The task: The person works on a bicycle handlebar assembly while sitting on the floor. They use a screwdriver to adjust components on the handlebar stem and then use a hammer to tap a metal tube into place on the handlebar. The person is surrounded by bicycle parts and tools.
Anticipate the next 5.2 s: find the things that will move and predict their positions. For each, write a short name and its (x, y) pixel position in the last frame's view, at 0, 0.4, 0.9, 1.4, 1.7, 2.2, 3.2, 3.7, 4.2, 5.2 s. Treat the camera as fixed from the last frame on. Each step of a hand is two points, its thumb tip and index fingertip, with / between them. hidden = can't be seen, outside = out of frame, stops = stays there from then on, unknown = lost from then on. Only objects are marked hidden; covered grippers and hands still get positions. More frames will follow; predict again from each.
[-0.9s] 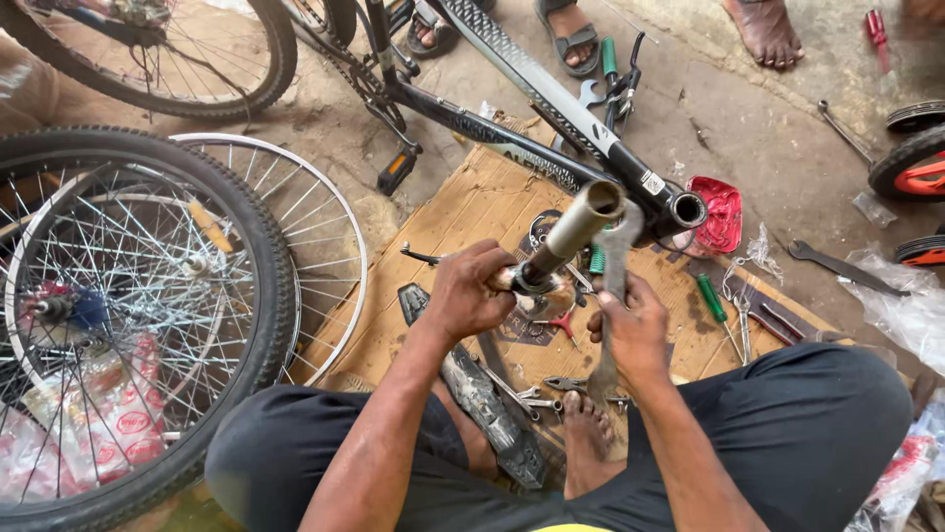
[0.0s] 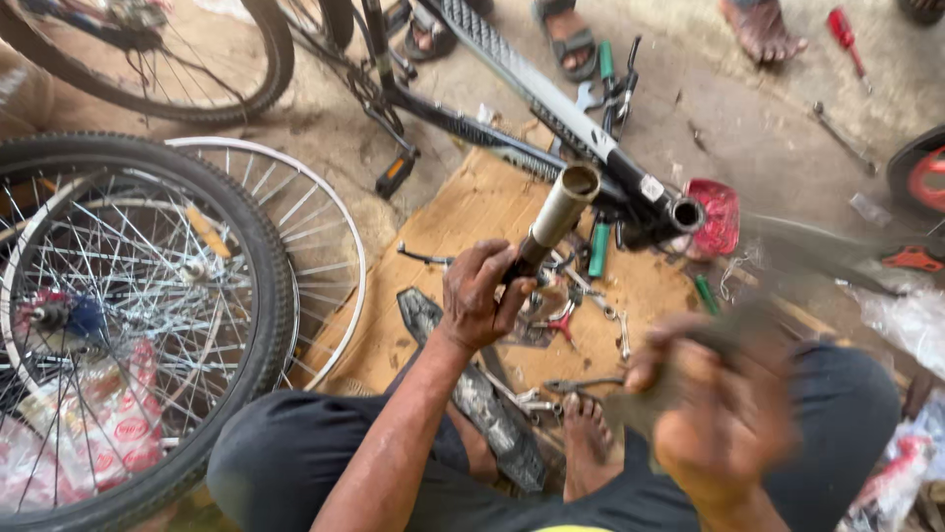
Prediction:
bicycle fork with metal steerer tube: (523, 266) (517, 277) (521, 279) (527, 265) (539, 256) (556, 245) (571, 240) (564, 245) (567, 258) (552, 250)
large flat open-ended wrench: (723, 337) (726, 355) (576, 343) (628, 303) (649, 330) (770, 181) (728, 192) (687, 233) (739, 237) (673, 249)
left hand: (531, 284)/(515, 256) (527, 287)/(513, 258) (529, 290)/(516, 261) (527, 296)/(511, 266) (529, 264)/(529, 250) (545, 287)/(555, 255) (562, 282)/(556, 257) (554, 288)/(551, 265) (554, 297)/(565, 264) (546, 292)/(540, 264)
right hand: (637, 349)/(644, 314) (607, 353)/(599, 330) (566, 350)/(562, 305) (603, 329)/(598, 310) (641, 345)/(646, 297) (724, 231)/(711, 204) (697, 232)/(687, 181) (689, 258)/(679, 214) (704, 245)/(708, 222) (660, 278)/(657, 236)

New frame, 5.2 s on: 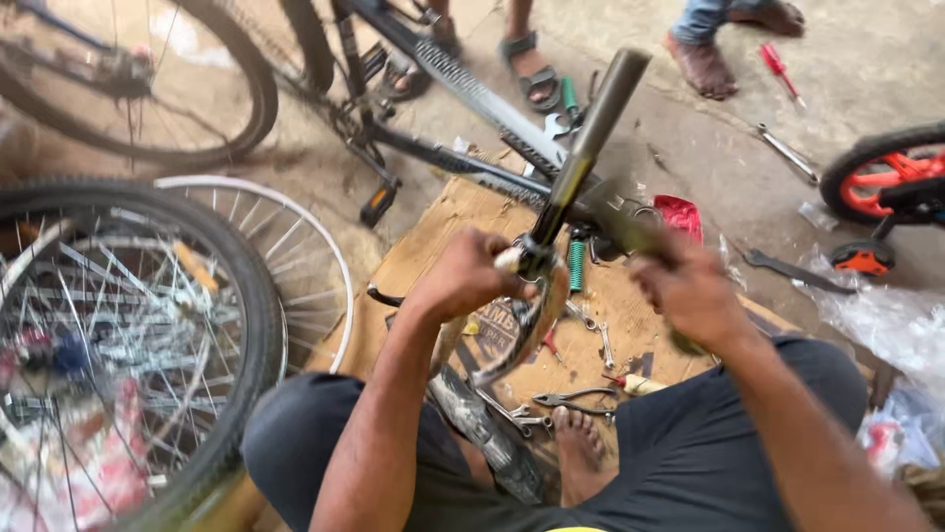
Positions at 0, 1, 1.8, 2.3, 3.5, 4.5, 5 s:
bicycle fork with metal steerer tube: (534, 254) (522, 232) (509, 255) (464, 259) (466, 255) (447, 249) (455, 251)
large flat open-ended wrench: (642, 244) (570, 236) (562, 269) (507, 368) (569, 335) stops
left hand: (530, 294)/(524, 268) (532, 260)/(492, 206) (519, 282)/(515, 245) (491, 283)/(484, 264) (497, 252)/(476, 244) (476, 243)/(457, 244) (487, 248)/(464, 247)
right hand: (638, 276)/(632, 237) (591, 259)/(581, 216) (564, 304)/(567, 275) (508, 396)/(506, 383) (672, 298)/(676, 276) (596, 277)/(605, 235) (576, 309)/(609, 264)

